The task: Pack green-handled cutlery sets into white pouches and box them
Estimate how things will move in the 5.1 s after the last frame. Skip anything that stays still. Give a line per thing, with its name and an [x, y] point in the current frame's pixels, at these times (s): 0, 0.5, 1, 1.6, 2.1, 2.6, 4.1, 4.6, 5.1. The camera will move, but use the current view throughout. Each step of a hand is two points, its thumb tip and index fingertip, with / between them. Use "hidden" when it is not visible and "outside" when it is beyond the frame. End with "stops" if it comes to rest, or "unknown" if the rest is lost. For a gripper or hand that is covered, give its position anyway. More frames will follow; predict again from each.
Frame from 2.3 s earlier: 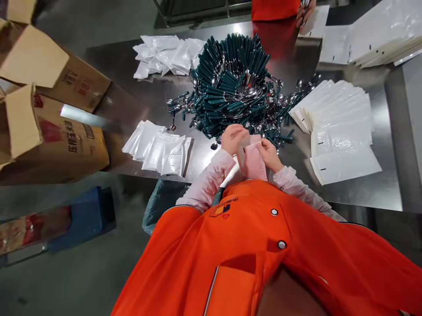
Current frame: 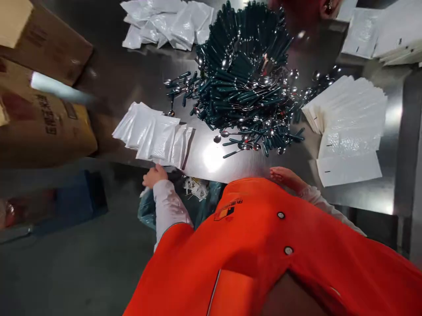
bunch of green-handled cutlery: hidden hidden hidden hidden [242, 73] hidden [259, 151] [236, 156] [219, 159]
left hand: [158, 166]/[157, 172] [220, 138]/[220, 136] [250, 150]/[253, 151] [255, 153]/[257, 155] [255, 151]/[258, 153] [252, 140]/[253, 138] [264, 157]/[259, 151] unknown
right hand: [269, 171]/[270, 171] [258, 110]/[254, 111] [259, 65]/[255, 70] [243, 80]/[246, 67] [247, 80]/[248, 67] unknown

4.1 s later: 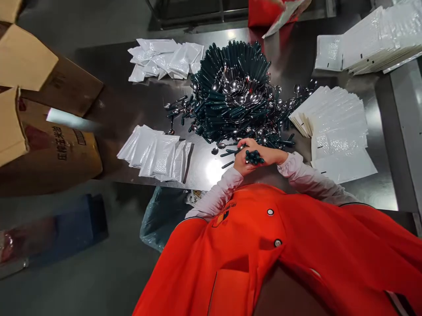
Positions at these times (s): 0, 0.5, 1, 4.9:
white padded pouch: [344, 166] [344, 166] [344, 166] [329, 173]
bunch of green-handled cutlery: [253, 157] [233, 164] [217, 169] [247, 169]
right hand: [246, 169]/[244, 162] [258, 149]/[255, 149] [236, 152]/[237, 151] [305, 175]/[303, 178]

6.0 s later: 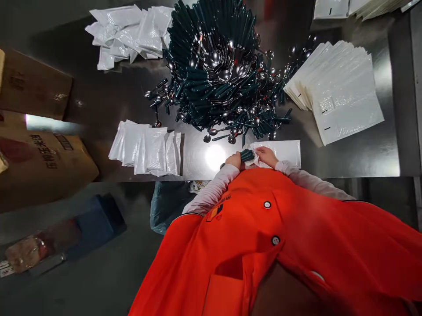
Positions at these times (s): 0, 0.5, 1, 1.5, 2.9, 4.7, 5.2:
white padded pouch: hidden [288, 139] [278, 141] [246, 150] [239, 153] hidden [181, 160]
bunch of green-handled cutlery: [246, 156] [249, 155] [244, 148] [236, 135] hidden hidden hidden
left hand: [242, 163]/[240, 157] [248, 160]/[248, 148] [244, 155]/[242, 144] [227, 125]/[224, 107] [183, 121]/[184, 120] unknown

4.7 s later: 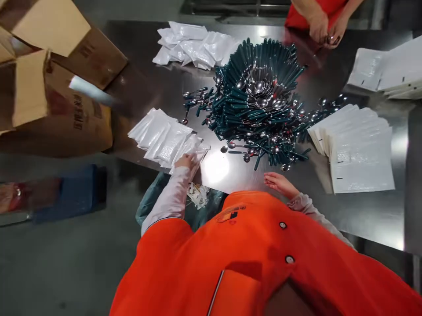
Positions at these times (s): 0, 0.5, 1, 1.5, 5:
bunch of green-handled cutlery: hidden hidden [240, 106] [240, 104] [267, 166]
right hand: [264, 178]/[266, 179] [263, 132]/[264, 128] [246, 118]/[242, 99] [247, 112]/[242, 104] [254, 170]/[263, 149]

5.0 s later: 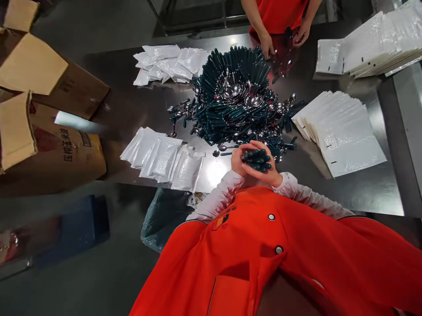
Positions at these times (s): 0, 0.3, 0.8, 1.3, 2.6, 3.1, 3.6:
white padded pouch: [354, 149] [354, 149] [355, 149] [311, 176] [288, 170] [256, 173] [257, 181]
bunch of green-handled cutlery: [256, 160] [259, 152] [254, 162] [255, 175] hidden [242, 143] [252, 169]
left hand: [250, 156]/[249, 153] [258, 164]/[254, 147] [251, 167]/[251, 160] [256, 181]/[253, 173] [253, 166]/[254, 158] [240, 135]/[242, 116] [252, 164]/[254, 158]
right hand: [243, 165]/[247, 144] [249, 153]/[254, 143] [332, 167]/[339, 160] [289, 177]/[288, 180] [255, 164]/[256, 156] [238, 166]/[236, 153] [247, 185]/[242, 173]

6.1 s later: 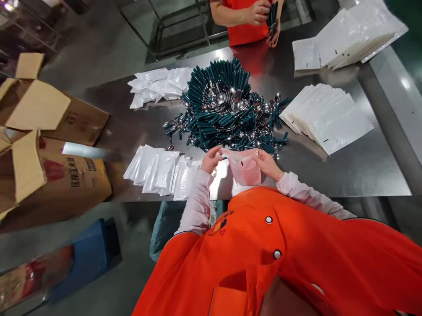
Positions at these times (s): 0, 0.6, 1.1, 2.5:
white padded pouch: [244, 168] [247, 169] [249, 170] [161, 169]
left hand: [217, 149]/[220, 149] [230, 157]/[234, 156] [239, 160]/[234, 149] [164, 180]/[150, 181]
right hand: [252, 155]/[254, 159] [255, 152]/[252, 153] [247, 153]/[246, 154] [265, 174]/[264, 173]

